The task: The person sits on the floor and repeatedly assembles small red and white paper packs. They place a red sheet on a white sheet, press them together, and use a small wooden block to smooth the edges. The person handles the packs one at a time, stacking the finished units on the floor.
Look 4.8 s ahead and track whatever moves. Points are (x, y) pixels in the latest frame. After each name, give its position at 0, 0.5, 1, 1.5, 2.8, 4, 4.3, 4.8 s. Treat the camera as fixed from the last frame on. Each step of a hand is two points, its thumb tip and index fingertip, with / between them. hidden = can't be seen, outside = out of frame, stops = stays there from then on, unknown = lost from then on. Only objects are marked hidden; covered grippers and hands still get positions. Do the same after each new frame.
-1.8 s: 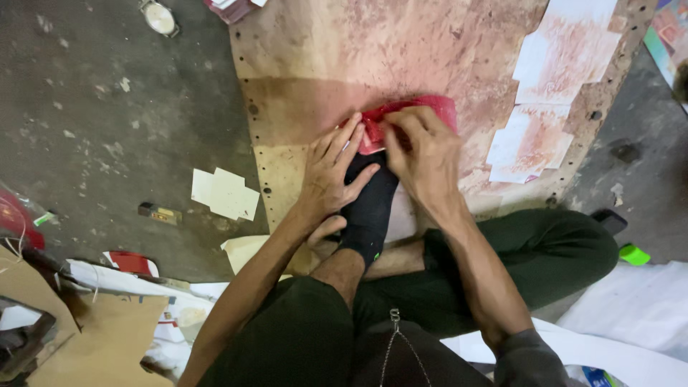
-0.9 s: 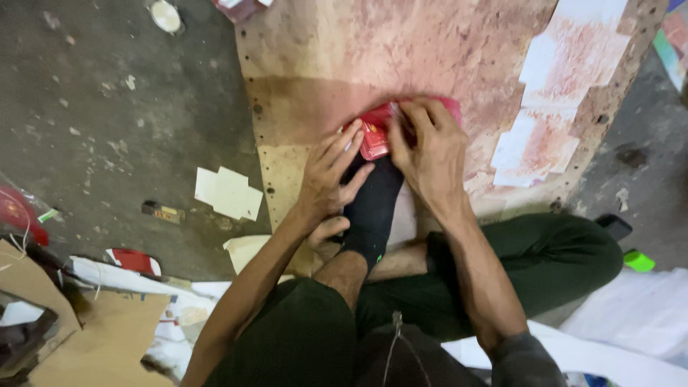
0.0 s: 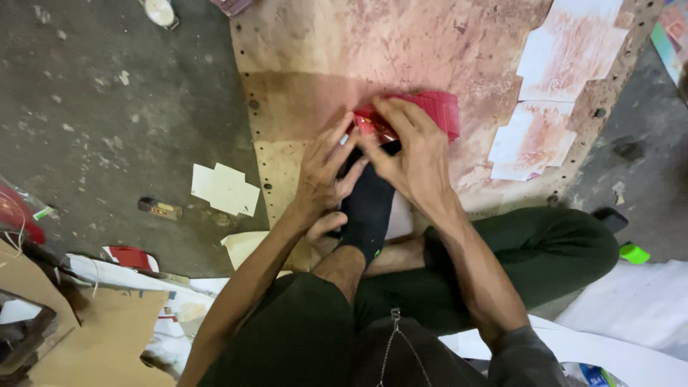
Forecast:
stack of folded red paper packs: (409, 114) (405, 114) (401, 119) (401, 120) (437, 131) (436, 121) (399, 126) (420, 138)
left hand: (366, 164)/(358, 134) (366, 162)/(358, 136) (354, 158)/(356, 134) (348, 154)/(351, 133) (416, 133)/(414, 102) (400, 175)/(418, 114) (408, 164)/(377, 99) (405, 133)/(409, 111)
right hand: (374, 136)/(386, 108) (377, 129)/(379, 122) (387, 125)/(387, 112) (383, 123)/(387, 111) (461, 142)/(568, 96) (369, 210)/(413, 140) (462, 131)/(431, 89) (448, 172)/(464, 119)

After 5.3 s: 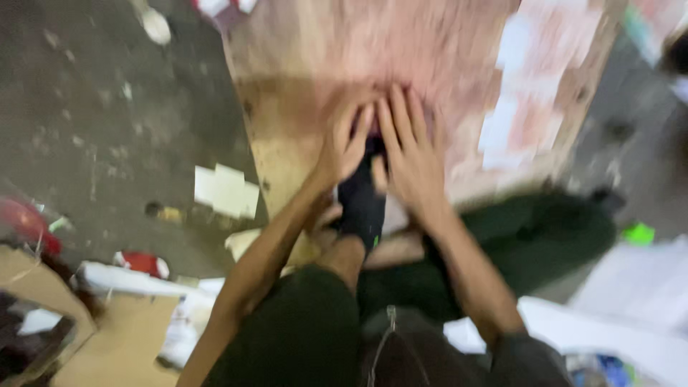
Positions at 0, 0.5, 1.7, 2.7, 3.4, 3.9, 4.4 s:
stack of folded red paper packs: (387, 113) (390, 123) (356, 99) (376, 80) outside hidden hidden
left hand: (367, 119)/(372, 106) (380, 147)/(373, 122) (352, 115)/(356, 97) (348, 90)/(340, 62) outside outside (161, 20)/(159, 9)
right hand: (374, 142)/(386, 91) (431, 117)/(419, 107) (374, 116)/(392, 75) (477, 43)/(519, 3) unknown

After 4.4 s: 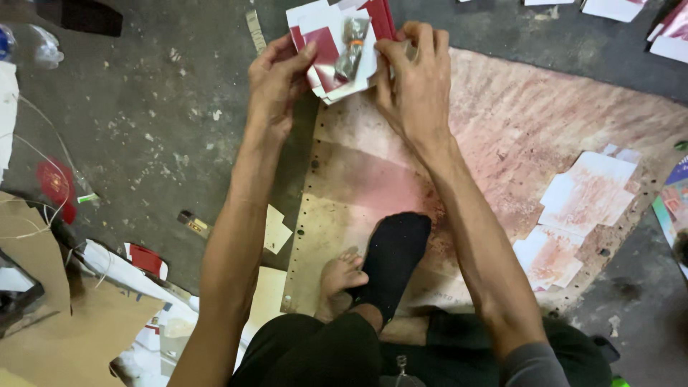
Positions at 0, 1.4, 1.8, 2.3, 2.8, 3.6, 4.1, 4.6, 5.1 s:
bundle of red and white sheets: hidden (477, 205) (464, 206) (471, 195) (448, 220) (448, 221) (446, 223) (470, 227) (475, 225)
left hand: (312, 49)/(309, 38) (469, 212)/(483, 194) (451, 205)/(462, 188) (457, 199)/(457, 178) (442, 230)/(440, 211) (439, 229)/(432, 212) (426, 237)/(417, 224) (444, 232)/(444, 215) (453, 229)/(457, 208)
right hand: (387, 66)/(388, 47) (471, 212)/(529, 196) (465, 207)/(492, 194) (451, 219)/(467, 206) (468, 234)/(465, 223) (461, 233)/(466, 232) (453, 241)/(459, 242) (465, 239)/(514, 245) (470, 234)/(485, 232)

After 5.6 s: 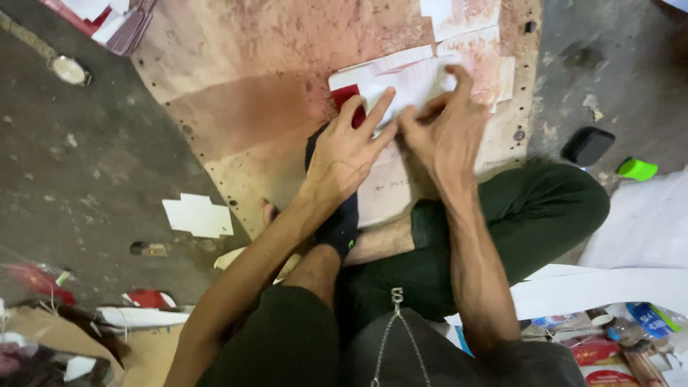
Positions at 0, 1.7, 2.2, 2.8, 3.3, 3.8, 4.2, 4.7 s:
bundle of red and white sheets: (392, 86) (402, 85) (410, 77) (416, 74) (413, 58) (396, 59) (411, 85) (407, 86)
round wooden block with black base: hidden hidden outside (546, 59) (429, 85) (458, 38) (640, 6) hidden
left hand: (370, 147)/(398, 113) (396, 127)/(406, 91) (400, 122)/(401, 95) (408, 124)/(394, 60) (393, 117)/(379, 39) (395, 114)/(395, 55) (383, 118)/(417, 83) (393, 123)/(399, 63)

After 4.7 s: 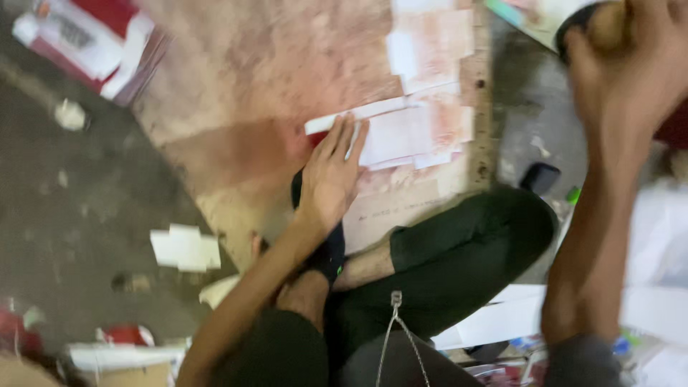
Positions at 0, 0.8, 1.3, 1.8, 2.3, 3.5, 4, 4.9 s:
bundle of red and white sheets: (374, 134) (361, 139) (377, 135) (371, 138) (376, 110) (362, 131) (373, 130) (387, 138)
round wooden block with black base: (597, 30) (370, 116) (405, 142) (441, 131) (385, 139) (432, 129) (385, 166) hidden
left hand: (364, 166)/(366, 116) (365, 173)/(344, 109) (366, 163)/(357, 103) (362, 158)/(389, 134) (360, 161)/(343, 99) (357, 165)/(383, 134) (364, 167)/(347, 104) (351, 153)/(366, 124)
right hand: (553, 56)/(597, 22) (377, 144)/(398, 116) (398, 133)/(418, 105) (434, 124)/(443, 97) (381, 152)/(401, 123) (416, 124)/(448, 102) (385, 159)/(417, 136) (429, 158)/(431, 110)

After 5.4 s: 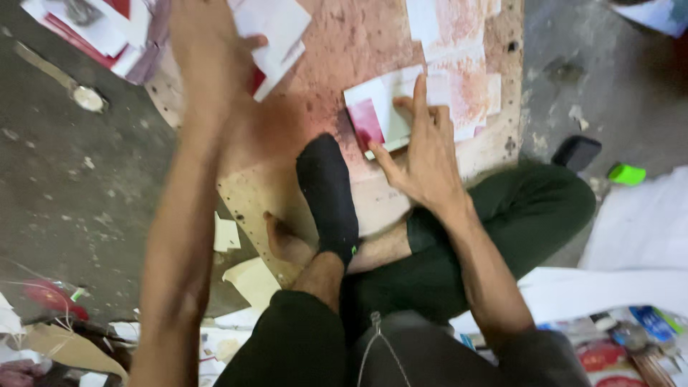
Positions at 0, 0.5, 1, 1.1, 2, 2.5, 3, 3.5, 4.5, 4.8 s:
bundle of red and white sheets: (392, 110) (399, 102) (389, 97) (377, 119) (362, 130) (349, 143) (351, 139) (350, 130) (343, 128) (333, 114)
small batch of red and white sheets: (269, 43) (238, 33) stops
left hand: (270, 49)/outside (368, 100)/(376, 51) (366, 106)/(373, 71) (361, 130)/(362, 99) (342, 157)/(340, 128) (314, 163)/(307, 130) (328, 153)/(316, 122) (327, 147)/(318, 126) (327, 133)/(313, 107) (320, 139)/(310, 122)
right hand: (379, 146)/(435, 77) (387, 160)/(422, 116) (379, 164)/(419, 130) (386, 158)/(415, 139) (361, 145)/(376, 128) (390, 144)/(386, 134) (369, 152)/(370, 133) (376, 153)/(375, 137) (377, 132)/(377, 111) (377, 136)/(376, 124)

